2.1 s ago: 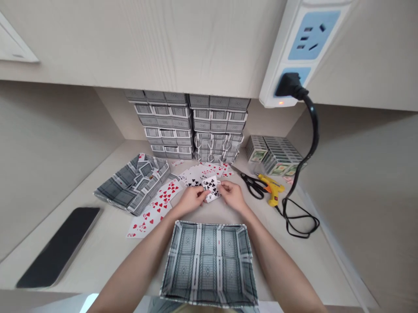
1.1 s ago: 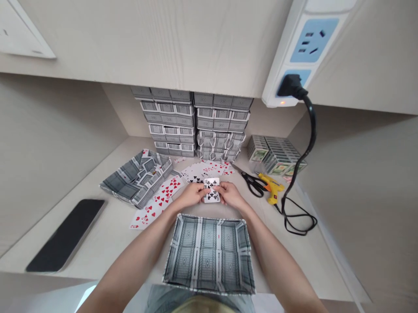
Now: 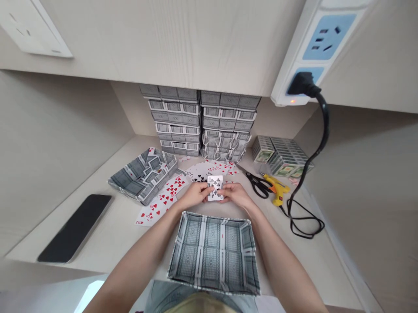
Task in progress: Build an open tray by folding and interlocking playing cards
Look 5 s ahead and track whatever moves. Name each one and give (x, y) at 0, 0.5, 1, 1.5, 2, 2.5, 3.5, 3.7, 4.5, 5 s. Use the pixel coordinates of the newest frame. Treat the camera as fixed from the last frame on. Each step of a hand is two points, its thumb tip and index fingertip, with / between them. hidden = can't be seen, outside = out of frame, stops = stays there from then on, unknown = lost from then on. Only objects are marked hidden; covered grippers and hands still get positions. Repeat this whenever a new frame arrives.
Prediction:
nine of clubs card with grey back: (215, 188) (214, 184) (216, 189) (216, 189) (208, 188) (205, 189) (205, 188) (205, 187) (210, 181) (211, 181)
left hand: (215, 189)/(207, 197) (213, 184)/(208, 195) (216, 189)/(208, 199) (215, 190)/(207, 201) (217, 192)/(212, 186) (215, 186)/(214, 184) (215, 185)/(214, 189) (214, 183)/(214, 187) (211, 185)/(213, 189) (212, 186)/(211, 190)
right hand: (217, 193)/(219, 194) (223, 189)/(220, 188) (222, 194)/(221, 192) (216, 193)/(221, 194) (209, 197)/(212, 199) (213, 197)/(208, 201) (207, 196)/(208, 202) (207, 194)/(208, 201) (213, 189)/(212, 192) (213, 190)/(213, 193)

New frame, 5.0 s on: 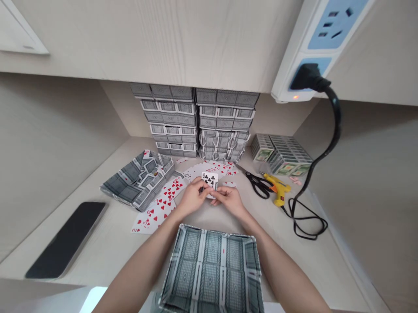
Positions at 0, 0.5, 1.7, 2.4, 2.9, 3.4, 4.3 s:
nine of clubs card with grey back: (210, 183) (209, 184) (214, 188) (212, 192) (212, 191) (213, 192) (213, 195)
left hand: (211, 189)/(210, 193) (204, 182)/(204, 174) (209, 185)/(207, 176) (210, 186)/(211, 181) (208, 185)/(210, 182) (208, 186)/(210, 185) (208, 189)/(210, 189)
right hand: (212, 193)/(212, 196) (212, 193)/(212, 195) (219, 186)/(217, 177) (218, 187)/(216, 183) (218, 187)/(215, 183) (219, 187)/(215, 183) (219, 190)/(217, 185)

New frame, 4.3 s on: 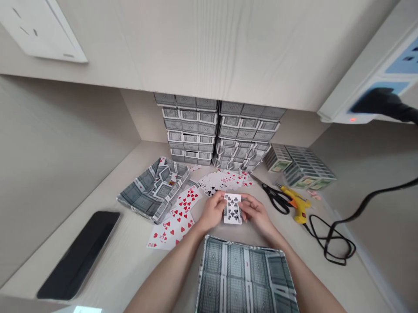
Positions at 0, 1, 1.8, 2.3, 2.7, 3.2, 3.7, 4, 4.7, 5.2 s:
nine of clubs card with grey back: (233, 209) (232, 205) (233, 208) (236, 211) (235, 214) (229, 217) (228, 219) (229, 214) (228, 219) (234, 198)
left hand: (227, 202)/(228, 202) (226, 197)/(228, 197) (228, 200)/(228, 200) (230, 202)/(228, 201) (227, 204)/(229, 204) (224, 202)/(228, 205) (227, 204)/(231, 207) (231, 199)/(225, 206) (234, 202)/(225, 210) (231, 199)/(226, 199)
right hand: (240, 204)/(236, 198) (240, 200)/(236, 195) (241, 203)/(239, 199) (242, 204)/(240, 200) (242, 207)/(241, 205) (242, 206)/(237, 205) (237, 208)/(232, 212) (237, 205)/(233, 212) (233, 209)/(232, 215) (242, 199)/(241, 201)

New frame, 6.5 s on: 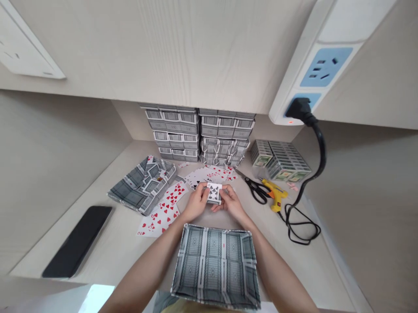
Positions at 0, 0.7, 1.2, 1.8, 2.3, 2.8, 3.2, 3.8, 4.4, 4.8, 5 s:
nine of clubs card with grey back: (214, 193) (213, 197) (212, 197) (212, 201) (213, 203) (212, 205) (211, 206) (214, 191) (216, 201) stops
left hand: (209, 191)/(210, 187) (207, 192)/(208, 190) (206, 192)/(209, 193) (207, 193)/(210, 196) (208, 194)/(212, 195) (214, 194)/(211, 203) (213, 192)/(210, 204) (212, 193)/(212, 185) (209, 199)/(216, 191) stops
right hand: (220, 191)/(220, 190) (219, 192)/(219, 191) (218, 194)/(218, 192) (222, 189)/(211, 195) (217, 196)/(210, 199) (215, 197)/(207, 200) (214, 202)/(207, 203) (213, 198)/(212, 196) (216, 203)/(211, 197) (218, 197)/(211, 198) (218, 198)/(214, 198)

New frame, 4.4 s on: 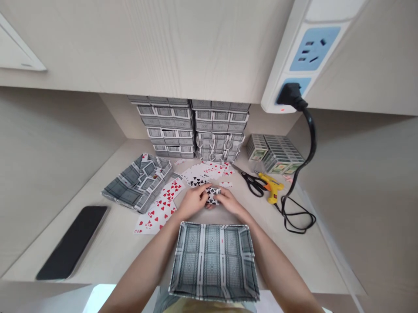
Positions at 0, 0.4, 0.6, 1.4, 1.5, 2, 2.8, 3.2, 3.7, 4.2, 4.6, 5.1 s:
nine of clubs card with grey back: (213, 196) (210, 196) (212, 194) (203, 189) (203, 188) (212, 190) (211, 193) (210, 190) (212, 192) (212, 195) (214, 196) (213, 190)
left hand: (205, 194)/(212, 186) (207, 190)/(212, 186) (207, 189)/(212, 185) (197, 187)/(199, 182) (198, 187)/(200, 183) (212, 196)/(209, 193) (215, 202)/(209, 189) (212, 200)/(214, 183) (212, 200)/(217, 182) (214, 202)/(219, 184) (216, 203)/(220, 184) (216, 197)/(218, 184)
right hand: (212, 198)/(207, 192) (215, 192)/(208, 193) (215, 192)/(210, 193) (222, 185)/(213, 185) (225, 184)/(215, 185) (228, 182)/(222, 181) (222, 186)/(218, 183) (220, 186)/(216, 182) (217, 188)/(213, 183) (217, 189)/(212, 187) (216, 191)/(216, 182) (211, 204)/(212, 185)

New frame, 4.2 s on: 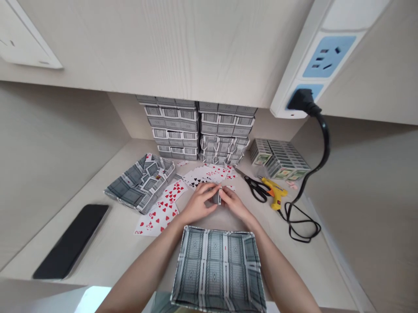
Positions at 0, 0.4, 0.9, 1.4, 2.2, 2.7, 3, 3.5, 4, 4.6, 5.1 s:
nine of clubs card with grey back: (215, 198) (217, 198) (216, 192) (211, 189) (213, 194) (211, 190) (213, 194) (213, 195) (206, 200) (208, 211) (208, 211)
left hand: (217, 205)/(223, 187) (219, 206)/(224, 187) (219, 200)/(221, 187) (211, 199)/(212, 181) (210, 202)/(216, 186) (207, 199)/(213, 182) (211, 203)/(215, 186) (212, 190)/(210, 195) (202, 189)/(195, 174) stops
right hand: (221, 192)/(215, 189) (219, 194)/(219, 185) (214, 207)/(216, 187) (219, 191)/(216, 188) (218, 194)/(219, 196) (217, 198)/(215, 191) (217, 199)/(219, 197) (216, 201)/(217, 197) (215, 201)/(211, 196) (218, 192)/(219, 201) (216, 193)/(217, 201)

